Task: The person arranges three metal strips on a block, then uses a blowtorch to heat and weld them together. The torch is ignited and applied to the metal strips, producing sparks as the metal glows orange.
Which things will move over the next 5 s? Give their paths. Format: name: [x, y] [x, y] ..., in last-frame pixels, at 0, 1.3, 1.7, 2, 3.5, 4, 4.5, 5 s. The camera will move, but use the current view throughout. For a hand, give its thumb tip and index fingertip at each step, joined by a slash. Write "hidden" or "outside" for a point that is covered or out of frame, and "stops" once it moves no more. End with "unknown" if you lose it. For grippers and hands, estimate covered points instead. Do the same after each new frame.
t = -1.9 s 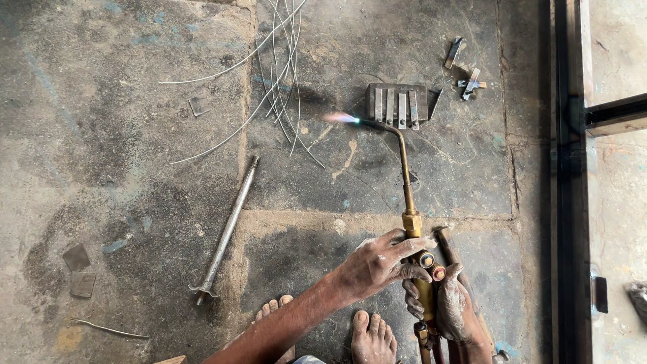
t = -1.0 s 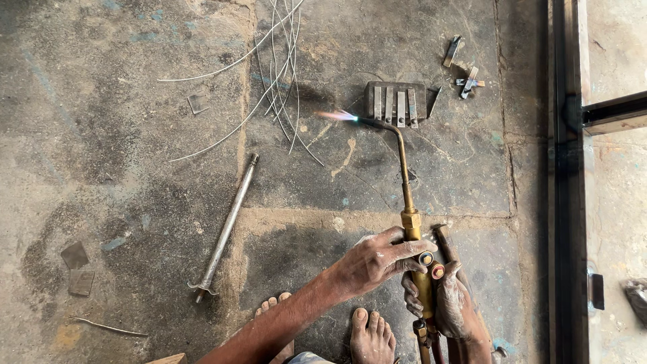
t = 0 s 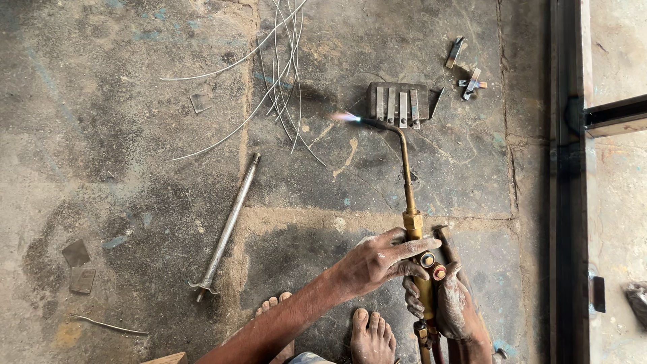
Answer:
brass gas welding torch: [412, 220] [413, 220] [413, 221] [414, 220] [465, 220] [446, 201] [451, 218] [455, 220]
left hand: [420, 278]/[437, 244] [421, 278]/[437, 243] [421, 277]/[437, 243] [423, 275]/[437, 244] [470, 266]/[471, 235] [453, 246]/[456, 218] [452, 263]/[461, 235] [455, 261]/[465, 237]
right hand: [458, 259]/[418, 260] [460, 260]/[420, 257] [448, 265]/[421, 262] [445, 265]/[416, 269] [493, 268]/[461, 289] [468, 247]/[442, 264] [476, 283]/[450, 287] [493, 290]/[458, 305]

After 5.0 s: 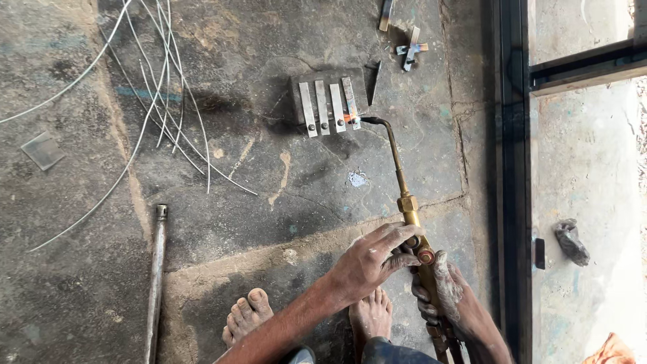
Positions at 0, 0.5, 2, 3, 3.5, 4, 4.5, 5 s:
right hand: [449, 263]/[418, 283] [433, 276]/[420, 279] [446, 264]/[416, 275] [442, 264]/[416, 274] unknown

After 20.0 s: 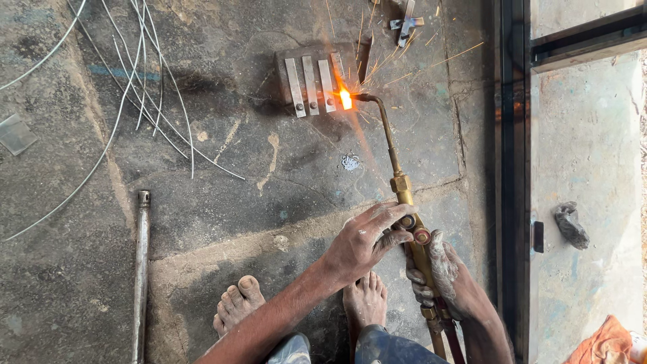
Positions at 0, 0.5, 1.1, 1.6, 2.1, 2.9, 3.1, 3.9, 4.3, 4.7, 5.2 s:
right hand: [431, 247]/[414, 249] [432, 249]/[415, 248] [432, 245]/[417, 254] [433, 246]/[420, 261] [436, 256]/[421, 267] [444, 246]/[421, 270] [438, 249]/[420, 270] [435, 251]/[418, 261] [434, 253]/[418, 262] [444, 235]/[411, 267] [432, 229]/[403, 262]

